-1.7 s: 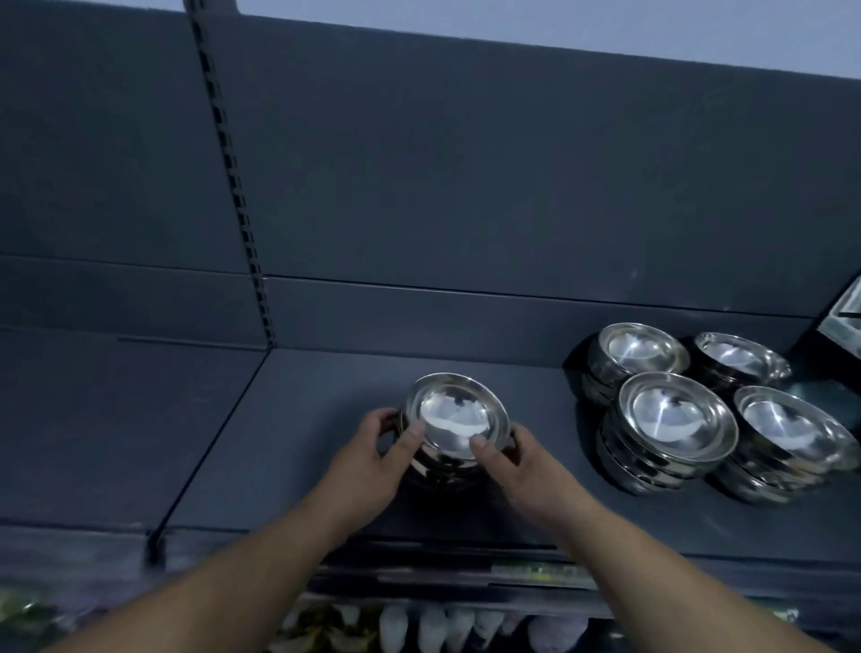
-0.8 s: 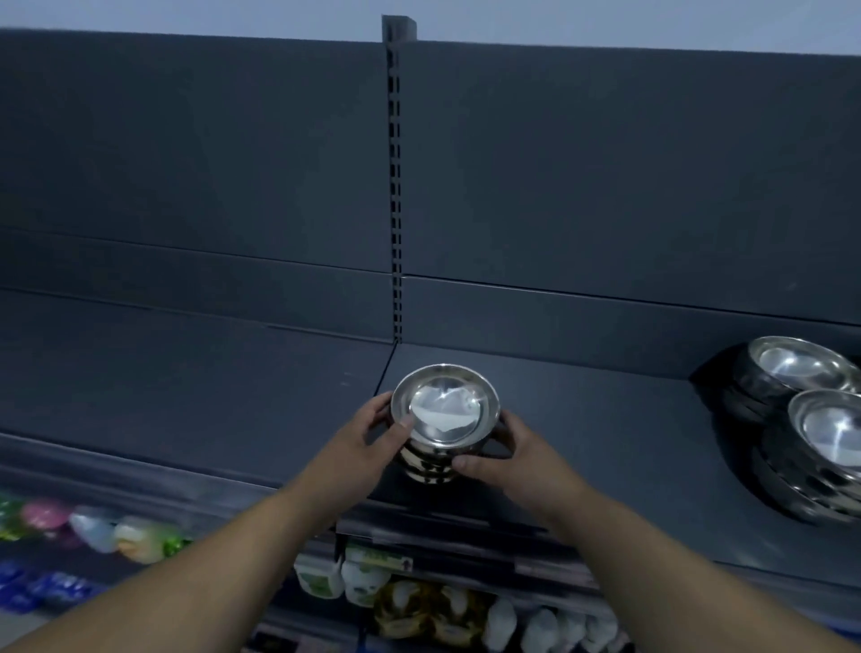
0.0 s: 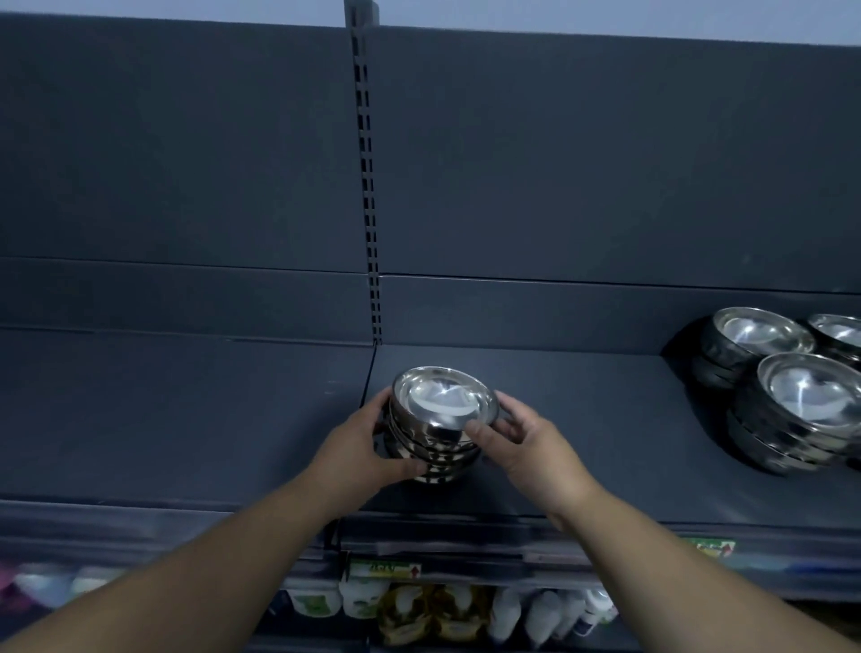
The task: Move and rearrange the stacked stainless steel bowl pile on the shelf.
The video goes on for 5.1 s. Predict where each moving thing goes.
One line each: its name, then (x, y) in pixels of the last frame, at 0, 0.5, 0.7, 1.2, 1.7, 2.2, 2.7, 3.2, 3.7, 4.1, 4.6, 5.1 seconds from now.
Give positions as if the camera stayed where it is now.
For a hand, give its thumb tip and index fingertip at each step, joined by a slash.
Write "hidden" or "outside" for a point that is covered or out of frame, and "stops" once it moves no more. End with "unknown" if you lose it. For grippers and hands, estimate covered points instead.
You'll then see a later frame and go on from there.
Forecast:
stack of stainless steel bowls: (439, 420) (439, 420) (441, 415) (436, 416) (436, 416) (439, 415) (440, 415) (434, 411) (426, 412) (419, 414) stops
left hand: (429, 469)/(402, 383) (431, 467)/(395, 389) (432, 461)/(399, 388) (437, 464)/(409, 401) (435, 454)/(388, 367) (437, 449)/(392, 368) (436, 452)/(394, 371) (423, 454)/(397, 377) (418, 471)/(387, 390) (462, 443)/(412, 349) (762, 489)/(701, 429) (793, 422)/(721, 394)
right hand: (464, 430)/(478, 392) (458, 436)/(485, 389) (465, 434)/(488, 385) (456, 435)/(476, 380) (457, 441)/(476, 387) (460, 451)/(476, 389) (464, 460)/(478, 395) (451, 464)/(471, 399) (433, 471)/(465, 398) (508, 473)/(546, 417) (854, 528)/outside outside

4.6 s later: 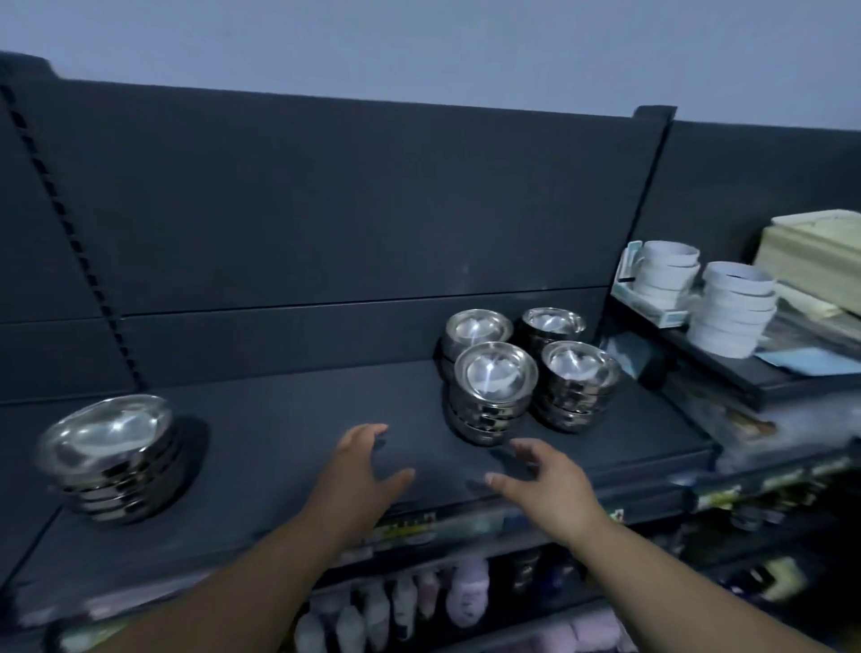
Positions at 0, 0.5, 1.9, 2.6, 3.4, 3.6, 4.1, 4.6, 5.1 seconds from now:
stack of stainless steel bowls: (491, 390) (491, 390) (288, 417) (290, 415) (290, 414) (289, 408) (292, 414) stops
left hand: (416, 462)/(388, 420) (466, 400)/(436, 386) (270, 437)/(250, 421) (278, 463)/(245, 402) (279, 456)/(250, 397) (274, 449)/(240, 384) (277, 462)/(246, 395) (276, 442)/(245, 387) (275, 437)/(243, 386)
right hand: (483, 478)/(508, 446) (523, 408)/(531, 409) (302, 426)/(315, 419) (306, 462)/(326, 396) (301, 455)/(322, 390) (298, 452)/(322, 391) (304, 459)/(325, 392) (295, 443)/(319, 381) (298, 440)/(325, 382)

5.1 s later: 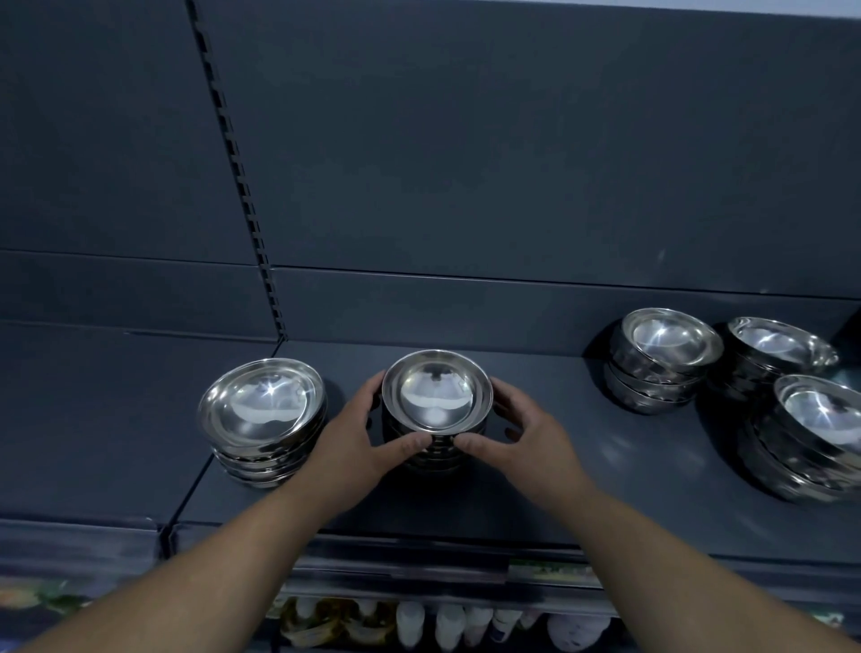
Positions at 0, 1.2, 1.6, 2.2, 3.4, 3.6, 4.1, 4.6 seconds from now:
stack of stainless steel bowls: (436, 408) (436, 419) (422, 422) stops
stack of stainless steel bowls: (806, 435) (806, 435) (806, 435) (806, 435) (602, 433) (586, 432) stops
left hand: (429, 440)/(395, 368) (429, 494)/(379, 391) (530, 431)/(512, 365) (799, 488)/(745, 398) (601, 503)/(558, 425) (579, 502)/(544, 423) (582, 485)/(535, 402) (602, 489)/(540, 396)
right hand: (453, 447)/(481, 378) (459, 490)/(487, 415) (582, 460)/(599, 426) outside (637, 510)/(636, 416) (613, 509)/(622, 413) (613, 495)/(614, 407) (618, 496)/(626, 407)

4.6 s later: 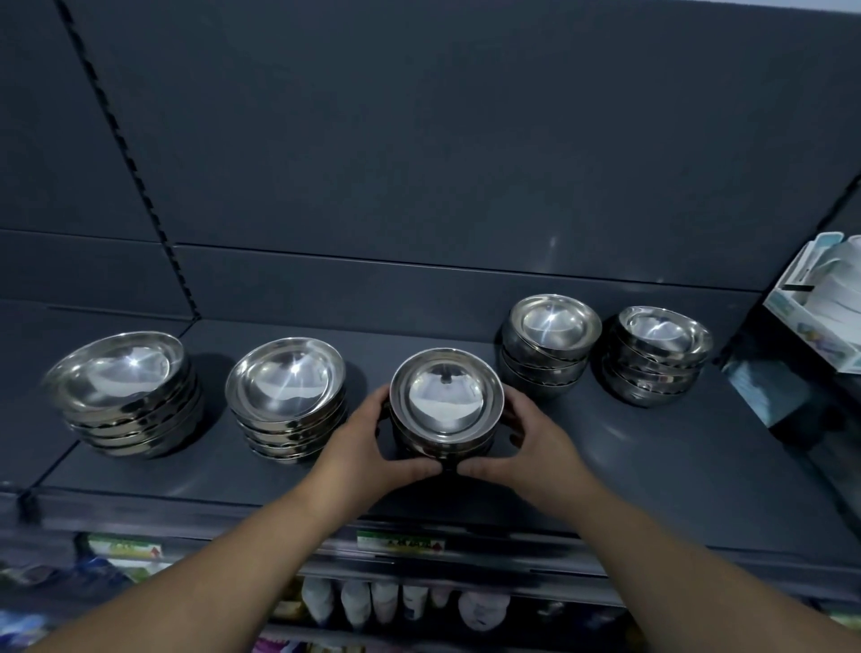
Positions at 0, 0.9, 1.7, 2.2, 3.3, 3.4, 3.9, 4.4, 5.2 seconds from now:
left hand: (438, 465)/(399, 375) (439, 459)/(404, 366) (439, 462)/(403, 362) (441, 458)/(400, 353) (448, 442)/(404, 363) (445, 439)/(410, 363) (426, 406)/(400, 372) (408, 410)/(405, 377) (437, 462)/(400, 378)
right hand: (459, 473)/(483, 387) (460, 460)/(476, 383) (471, 462)/(479, 380) (470, 453)/(484, 374) (467, 452)/(485, 371) (469, 441)/(483, 372) (497, 399)/(476, 394) (491, 412)/(478, 402) (463, 460)/(482, 394)

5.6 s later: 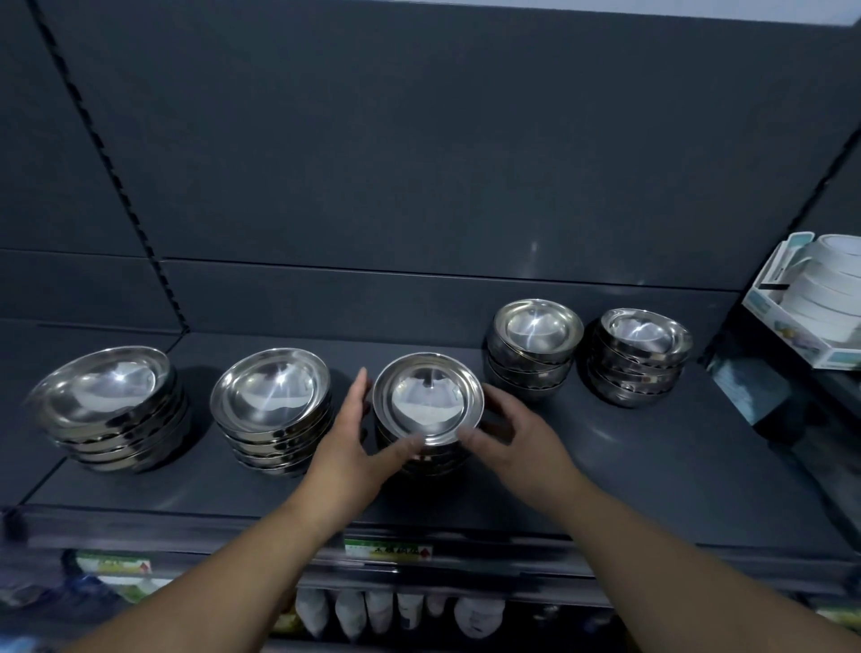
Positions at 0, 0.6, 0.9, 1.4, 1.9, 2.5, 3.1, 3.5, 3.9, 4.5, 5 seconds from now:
stack of stainless steel bowls: (531, 346) (531, 346) (531, 346) (531, 346) (532, 346) (584, 411) (581, 428) stops
left hand: (423, 438)/(365, 365) (419, 401)/(382, 350) (513, 395)/(500, 330) (567, 400)/(501, 383) (543, 340)/(493, 342) (604, 431)/(551, 401) (616, 502)/(539, 426) (630, 496)/(555, 431) (604, 494)/(539, 410) (611, 488)/(540, 404) (600, 477)/(544, 408)
right hand: (451, 433)/(469, 386) (486, 413)/(494, 396) (567, 428)/(578, 416) (597, 389)/(594, 387) (571, 334)/(554, 341) (632, 415)/(613, 413) (624, 494)/(622, 414) (624, 491)/(611, 408) (616, 490)/(614, 401) stops

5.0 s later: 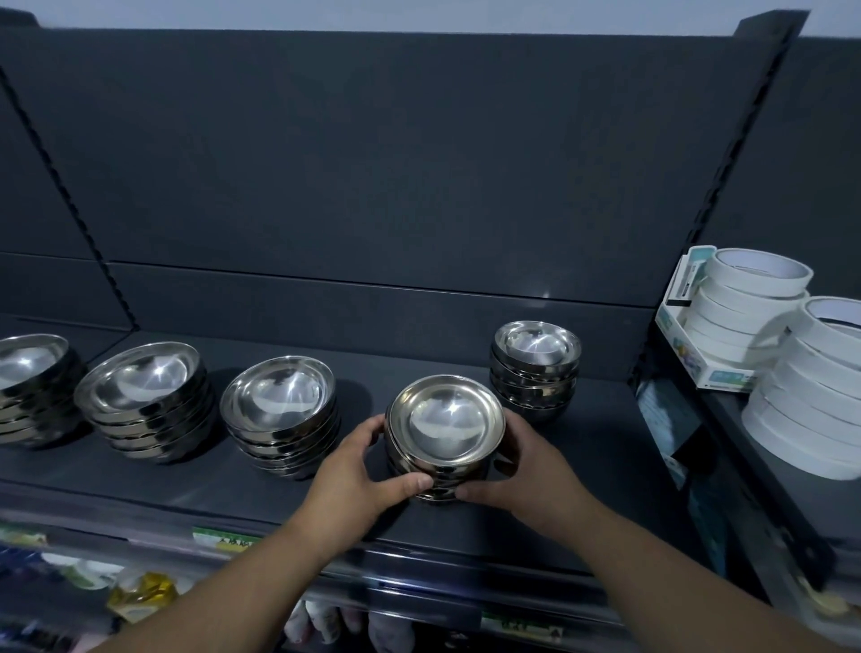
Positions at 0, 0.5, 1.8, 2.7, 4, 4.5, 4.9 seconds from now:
left hand: (430, 483)/(397, 412) (428, 481)/(388, 400) (430, 490)/(384, 394) (431, 480)/(379, 387) (418, 479)/(396, 410) (425, 475)/(392, 392) (456, 399)/(417, 336)
right hand: (456, 502)/(474, 410) (453, 502)/(480, 409) (451, 492)/(483, 398) (461, 456)/(480, 398) (454, 488)/(480, 416) (460, 487)/(482, 416) (502, 475)/(524, 405)

